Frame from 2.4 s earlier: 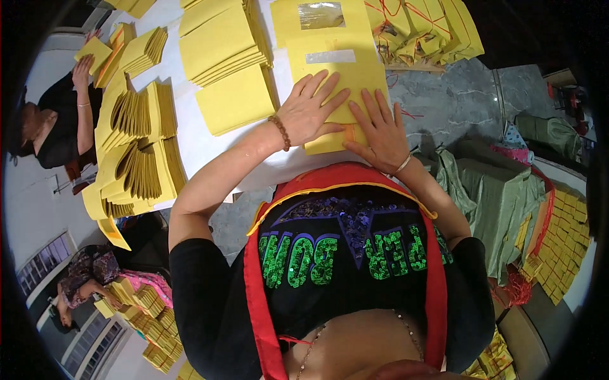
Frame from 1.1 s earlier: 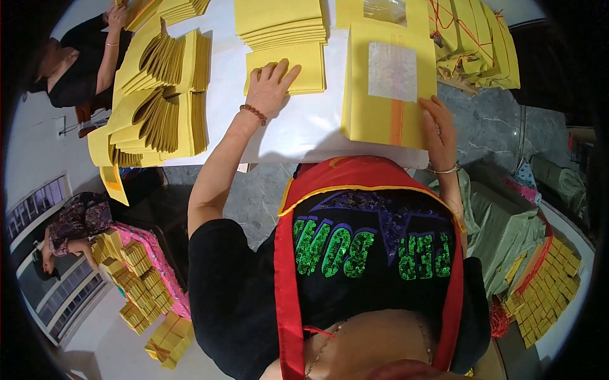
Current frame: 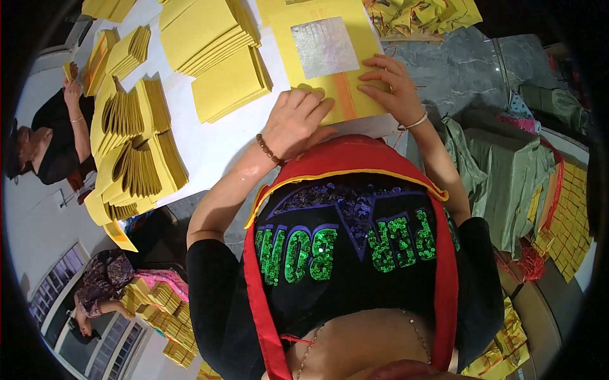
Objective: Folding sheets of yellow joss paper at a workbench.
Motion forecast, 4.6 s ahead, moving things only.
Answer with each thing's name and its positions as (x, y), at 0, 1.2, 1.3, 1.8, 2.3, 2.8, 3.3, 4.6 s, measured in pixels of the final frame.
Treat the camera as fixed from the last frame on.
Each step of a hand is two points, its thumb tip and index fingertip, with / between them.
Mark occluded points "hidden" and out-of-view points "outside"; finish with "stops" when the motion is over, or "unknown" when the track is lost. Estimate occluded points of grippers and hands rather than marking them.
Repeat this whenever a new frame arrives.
yellow joss paper sheaf with silver foil: (327, 57) (327, 55) (327, 55) (327, 54) (327, 54) (326, 50) (325, 51) (331, 71)
left hand: (327, 120)/(330, 98) (315, 91)/(314, 93) (314, 89)/(313, 92) (326, 113)/(345, 96) (325, 128)/(342, 97) (317, 95)/(320, 87) (297, 97)/(306, 72) (301, 102)/(304, 91)
right hand: (364, 88)/(363, 78) (367, 92)/(364, 64) (367, 90)/(366, 64) (368, 82)/(363, 68) (369, 79)/(363, 68) (368, 90)/(370, 59) (370, 81)/(371, 56) (378, 101)/(367, 90)

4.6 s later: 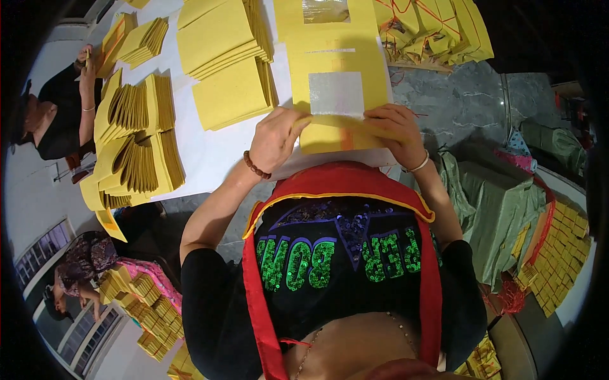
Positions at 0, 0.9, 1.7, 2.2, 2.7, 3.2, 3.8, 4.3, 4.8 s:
yellow joss paper sheaf with silver foil: (337, 100) (337, 76) (342, 74) (335, 73) (330, 80) (329, 72) (221, 104) (225, 100) (233, 97)
left hand: (304, 127)/(308, 116) (301, 86)/(295, 98) (351, 104)/(350, 69) (340, 99)/(341, 68) (345, 118)/(348, 79) (343, 95)/(350, 72) (230, 106)/(236, 84) (259, 115)/(248, 87) (253, 110)/(245, 85)
right hand: (377, 134)/(368, 122) (370, 92)/(374, 73) (369, 90)/(374, 73) (343, 112)/(352, 79) (363, 92)/(366, 63) (392, 68)/(385, 49) (386, 93)/(385, 73) (379, 100)/(379, 82) (377, 114)/(378, 95)

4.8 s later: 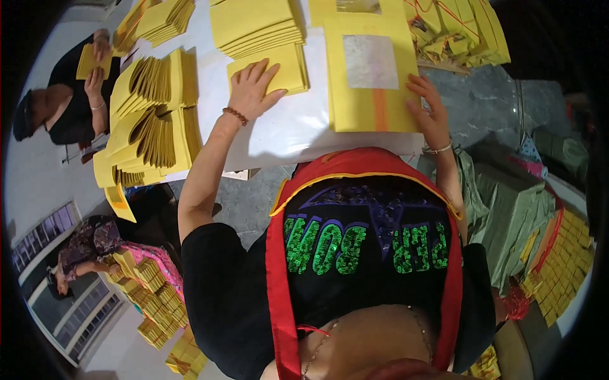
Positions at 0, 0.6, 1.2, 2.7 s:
left hand: (282, 91)/(275, 66) (361, 136)/(375, 115) (365, 118)/(364, 116) (352, 118)/(361, 86)
right hand: (407, 101)/(409, 84) (400, 106)/(399, 92) (427, 94)/(401, 97) (402, 108)/(399, 96)

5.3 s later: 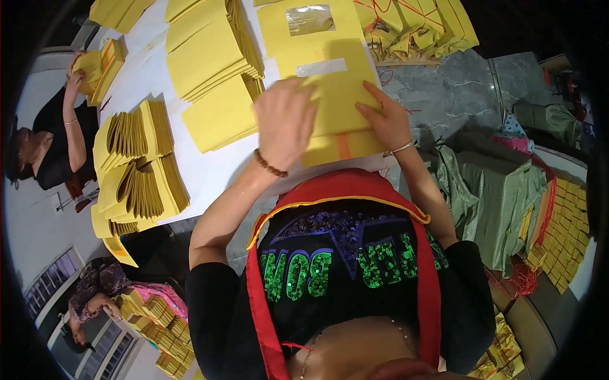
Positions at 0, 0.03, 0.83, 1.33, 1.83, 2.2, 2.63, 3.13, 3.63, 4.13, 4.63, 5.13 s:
yellow joss paper sheaf with silver foil: (330, 104) (330, 104) (330, 100) (328, 104) (328, 107) (322, 106) (209, 119) (224, 117) stops
left hand: (317, 111)/(315, 86) (327, 113)/(327, 88) (341, 126)/(339, 90) (352, 141)/(346, 94) (339, 135)/(343, 112) (334, 120)/(341, 99) (222, 131)/(221, 109) (249, 134)/(242, 110) (245, 135)/(236, 108) (319, 163)/(325, 143) (320, 150)/(317, 146) (313, 142)/(311, 141)
right hand: (359, 106)/(365, 82) (359, 106)/(365, 82) (347, 126)/(354, 95) (346, 125)/(352, 95) (356, 116)/(355, 89) (366, 90)/(364, 71) (389, 94)/(384, 81) (364, 106)/(364, 88) (364, 122)/(361, 105) (363, 122)/(360, 104) (374, 108)/(360, 108) (381, 103)/(361, 106)

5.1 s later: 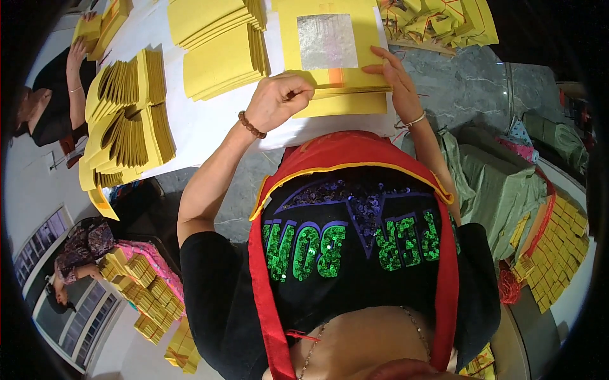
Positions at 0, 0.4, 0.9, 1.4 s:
yellow joss paper sheaf with silver foil: (329, 49) (329, 49) (329, 47) (331, 67)
left hand: (308, 95)/(306, 94) (307, 90)/(305, 92) (298, 84)/(305, 59) (291, 100)/(305, 85)
right hand: (387, 65)/(365, 67) (393, 66)/(367, 62) (367, 80)/(364, 68) (374, 98)/(366, 87)

